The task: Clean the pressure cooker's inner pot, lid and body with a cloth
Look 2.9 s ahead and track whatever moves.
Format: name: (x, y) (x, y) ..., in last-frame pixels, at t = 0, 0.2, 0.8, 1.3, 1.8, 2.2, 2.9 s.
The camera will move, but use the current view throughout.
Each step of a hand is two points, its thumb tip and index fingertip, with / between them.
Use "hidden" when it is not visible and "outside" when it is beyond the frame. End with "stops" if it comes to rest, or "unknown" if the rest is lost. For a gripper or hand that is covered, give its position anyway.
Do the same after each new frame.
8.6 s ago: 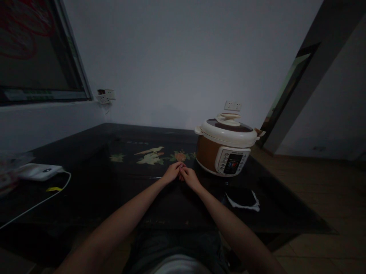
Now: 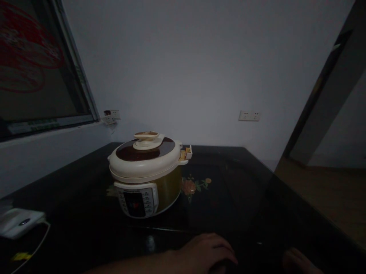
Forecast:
black cloth with white edge: (229, 267) (215, 252) (139, 257) (135, 253) (135, 253) (135, 253) (135, 249)
left hand: outside/(241, 269) (208, 265)/(214, 235) (135, 249)/(148, 235) (99, 184)/(105, 178) (116, 158)/(124, 159) (114, 159)/(122, 159) outside/(169, 270)

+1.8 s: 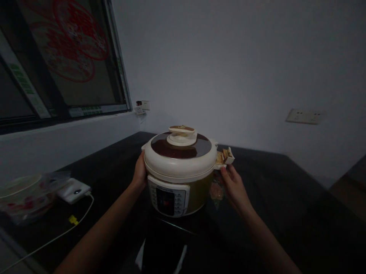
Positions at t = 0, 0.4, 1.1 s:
left hand: (148, 149)/(154, 150) (146, 149)/(153, 150) outside
right hand: (221, 166)/(221, 157) (220, 166)/(219, 157) (238, 216)/(229, 204)

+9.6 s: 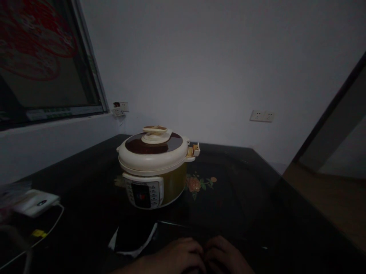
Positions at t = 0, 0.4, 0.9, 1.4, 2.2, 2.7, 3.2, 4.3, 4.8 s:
brown and cream pressure cooker: (154, 167) (154, 167) (154, 167) (157, 167) (158, 169) (165, 170) (176, 172) (174, 168) (168, 168)
left hand: outside outside (104, 148)/(104, 143) (122, 147)/(125, 143) (123, 147)/(130, 144) (130, 148)/(134, 144) unknown
right hand: (209, 262)/(203, 266) (213, 256)/(205, 257) (203, 179)/(206, 167) (190, 149)/(193, 146) (192, 150)/(194, 148) (200, 152)/(203, 148) (208, 154)/(210, 150) (211, 153)/(212, 150) (211, 175)/(218, 167)

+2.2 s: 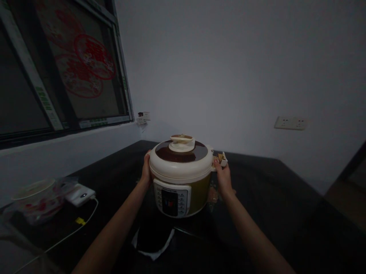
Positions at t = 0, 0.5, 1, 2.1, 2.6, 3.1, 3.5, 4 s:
brown and cream pressure cooker: (180, 177) (187, 178) (198, 181) (195, 176) (192, 176) stops
black cloth with white edge: (154, 239) (154, 239) (154, 239) (154, 239) (154, 239) (154, 229) (203, 272) outside
right hand: (215, 160)/(216, 157) (224, 161)/(226, 158) (233, 164)/(235, 160) (235, 163)/(235, 160) (238, 187)/(244, 179) (212, 250)/(213, 251) (214, 257)/(213, 258) unknown

